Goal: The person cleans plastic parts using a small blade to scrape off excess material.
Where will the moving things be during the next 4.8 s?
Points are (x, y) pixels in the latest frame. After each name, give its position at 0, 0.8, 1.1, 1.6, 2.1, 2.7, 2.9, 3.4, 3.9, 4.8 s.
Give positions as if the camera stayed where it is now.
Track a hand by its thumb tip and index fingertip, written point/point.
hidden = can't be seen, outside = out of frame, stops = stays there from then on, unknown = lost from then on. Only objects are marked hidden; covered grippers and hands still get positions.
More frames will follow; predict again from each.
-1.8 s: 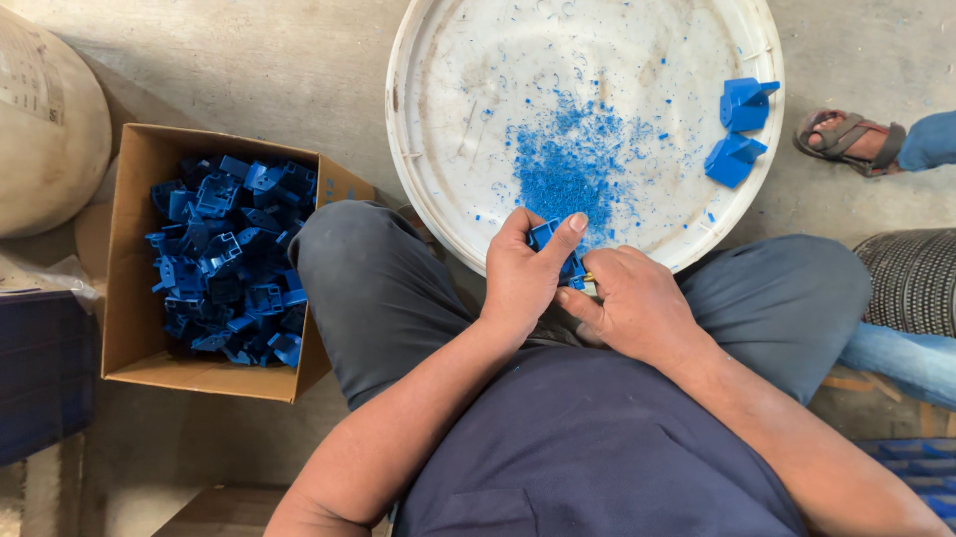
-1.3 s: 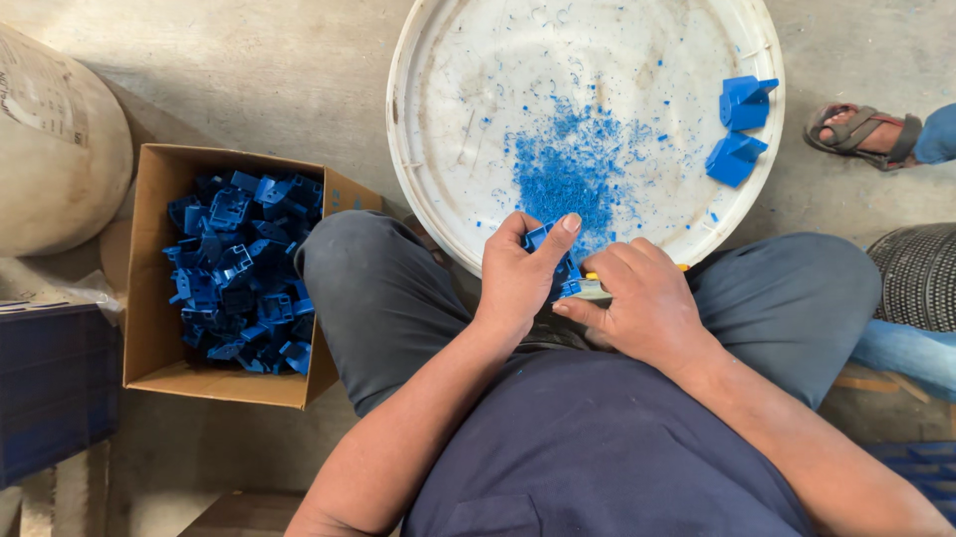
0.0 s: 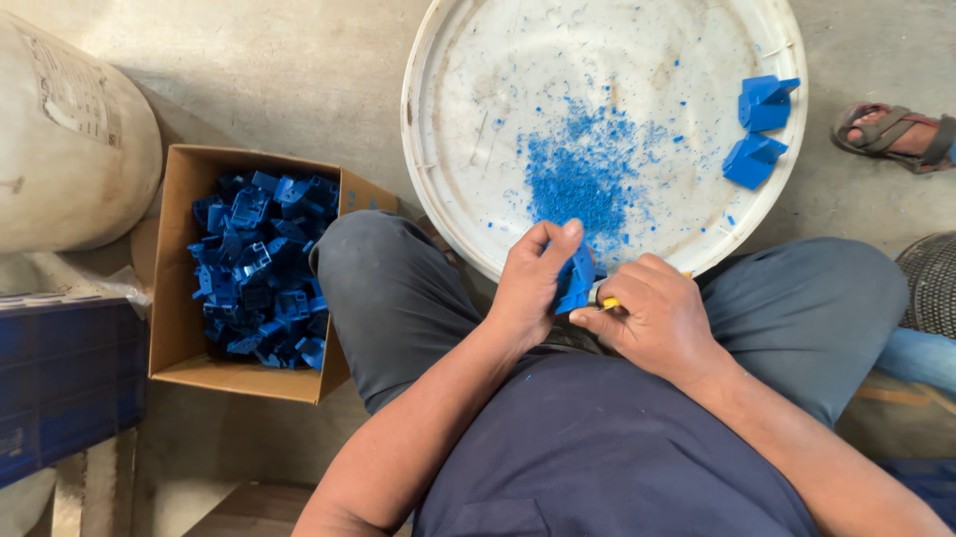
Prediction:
blue plastic part: (575, 279) (567, 271) (573, 269) (582, 286) (586, 272) (553, 217) (555, 225) (559, 234) stops
yellow utility knife: (608, 301) (636, 276) (631, 293) (645, 285) (626, 305) (606, 322) (587, 281) (564, 278) (576, 265) (584, 256)
left hand: (573, 226)/(568, 251) (550, 236)/(560, 247) (545, 220)/(558, 245) (572, 238)/(565, 264) (552, 253)/(589, 268) (544, 185)/(539, 190) (548, 198)/(544, 201) (548, 209)/(545, 211) stops
right hand: (571, 319)/(607, 303) (615, 295)/(613, 284) (584, 320)/(602, 271) (606, 296)/(613, 264) (603, 280)/(609, 271) (597, 297)/(572, 289) (594, 285)/(565, 281) (572, 286)/(557, 304) (585, 284)/(576, 259) (592, 276)/(583, 255)

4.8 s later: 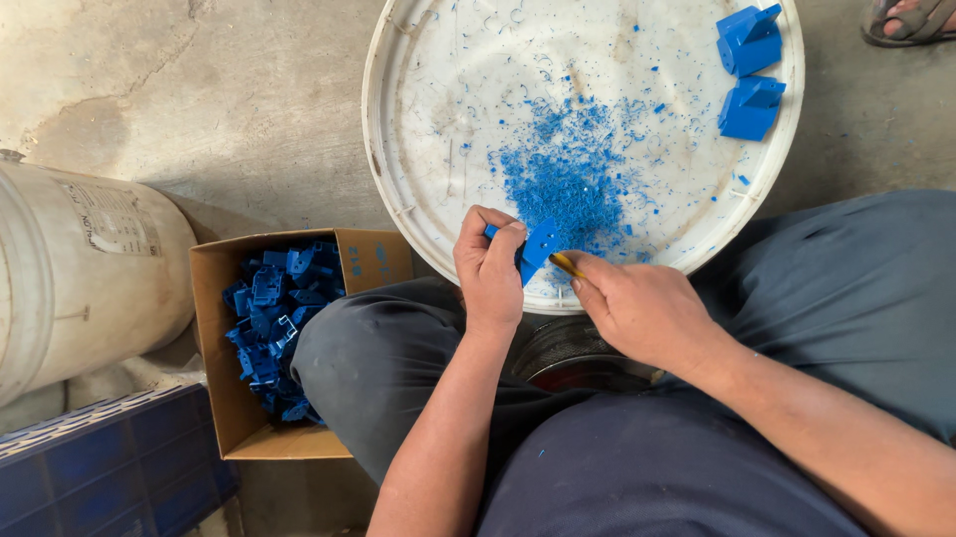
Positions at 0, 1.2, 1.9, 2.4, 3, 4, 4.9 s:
blue plastic part: (538, 248) (527, 241) (524, 250) (523, 261) (523, 259) (564, 257) (538, 272)
yellow utility knife: (565, 264) (578, 247) (551, 288) (551, 292) (557, 292) (620, 228) (570, 282)
left hand: (516, 226)/(512, 233) (510, 215)/(511, 206) (513, 227)/(507, 232) (515, 237)/(505, 243) (513, 235)/(504, 238) (583, 289)/(575, 232) (574, 316)/(567, 256)
right hand: (577, 283)/(566, 261) (590, 262)/(572, 240) (563, 298)/(545, 276) (564, 304)/(545, 281) (569, 307)/(549, 282) (605, 248)/(600, 241) (582, 292)/(586, 269)

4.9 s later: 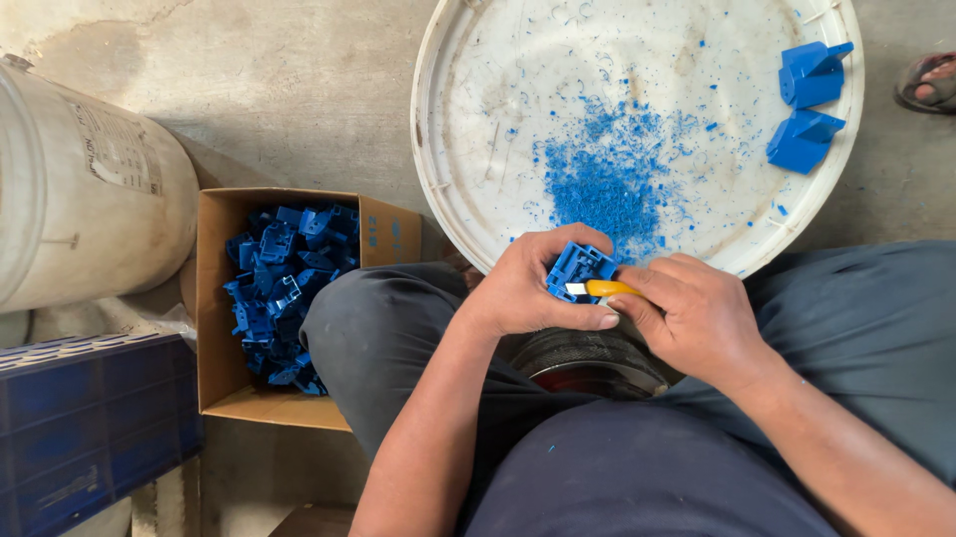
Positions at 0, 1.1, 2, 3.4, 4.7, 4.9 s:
yellow utility knife: (605, 288) (608, 260) (616, 278) (616, 268) stops
left hand: (609, 322)/(609, 261) (632, 285)/(595, 235) (617, 305)/(601, 248) (602, 281)/(596, 238) (610, 289)/(596, 243) (602, 286)/(598, 244)
right hand: (615, 300)/(623, 278) (629, 283)/(616, 254) (625, 291)/(624, 267) (631, 273)/(623, 260) (621, 280)/(620, 254) (624, 274)/(622, 264)

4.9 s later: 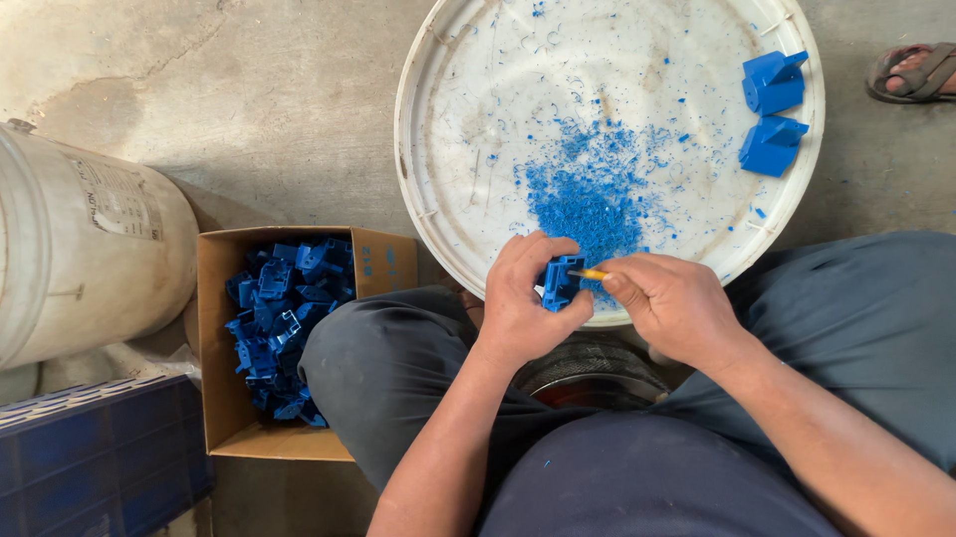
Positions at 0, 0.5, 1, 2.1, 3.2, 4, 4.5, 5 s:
left hand: (581, 292)/(572, 252) (577, 291)/(575, 254) (578, 289)/(573, 253) (575, 291)/(573, 251) (577, 292)/(578, 257) (599, 292)/(572, 252) (606, 290)/(572, 250) (606, 285)/(572, 244)

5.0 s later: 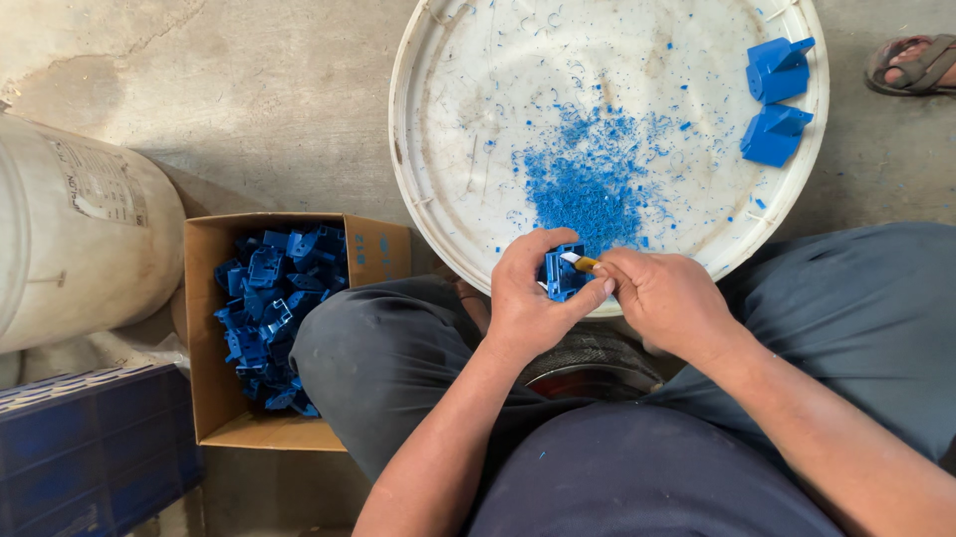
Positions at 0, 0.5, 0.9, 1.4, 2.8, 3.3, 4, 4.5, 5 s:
left hand: (607, 282)/(573, 240) (600, 282)/(576, 244) (602, 283)/(574, 242) (604, 281)/(570, 238) (587, 285)/(569, 246) (581, 290)/(574, 249) (577, 296)/(577, 254) (580, 301)/(580, 258) (590, 289)/(576, 247)
right hand: (606, 269)/(604, 269) (596, 275)/(596, 276) (605, 279)/(599, 261) (605, 269)/(600, 255) (595, 279)/(593, 255) (596, 278)/(597, 269) (604, 282)/(599, 263) (596, 292)/(598, 262) (593, 285)/(594, 260)

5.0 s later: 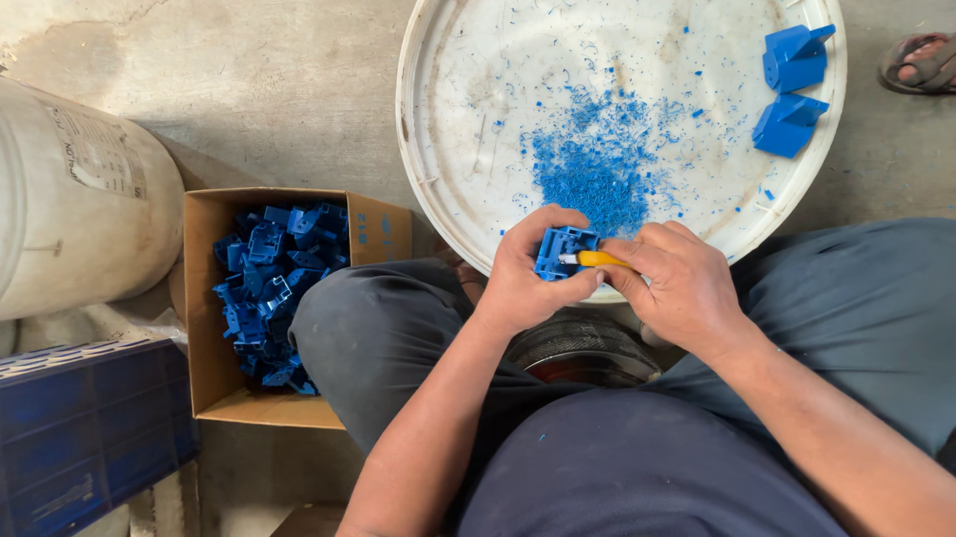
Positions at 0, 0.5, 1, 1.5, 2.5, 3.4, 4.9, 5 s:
blue plastic part: (565, 252) (570, 257) (568, 262) (562, 253) (528, 277) (599, 274) (581, 290) (587, 301)
yellow utility knife: (599, 260) (598, 262) (596, 276) (617, 256) (620, 271) (682, 254) (639, 255) (651, 266)
left hand: (599, 279)/(588, 235) (598, 288)/(593, 239) (596, 294)/(594, 249) (597, 302)/(577, 217) (534, 291)/(539, 243) (618, 316)/(570, 239) (590, 301)/(584, 255) (595, 309)/(598, 270)
right hand: (602, 274)/(605, 249) (609, 268)/(608, 263) (604, 285)/(608, 273) (632, 260)/(615, 271) (630, 286)/(619, 280) (648, 255)/(632, 244) (643, 265)/(627, 250) (630, 281)/(629, 260)

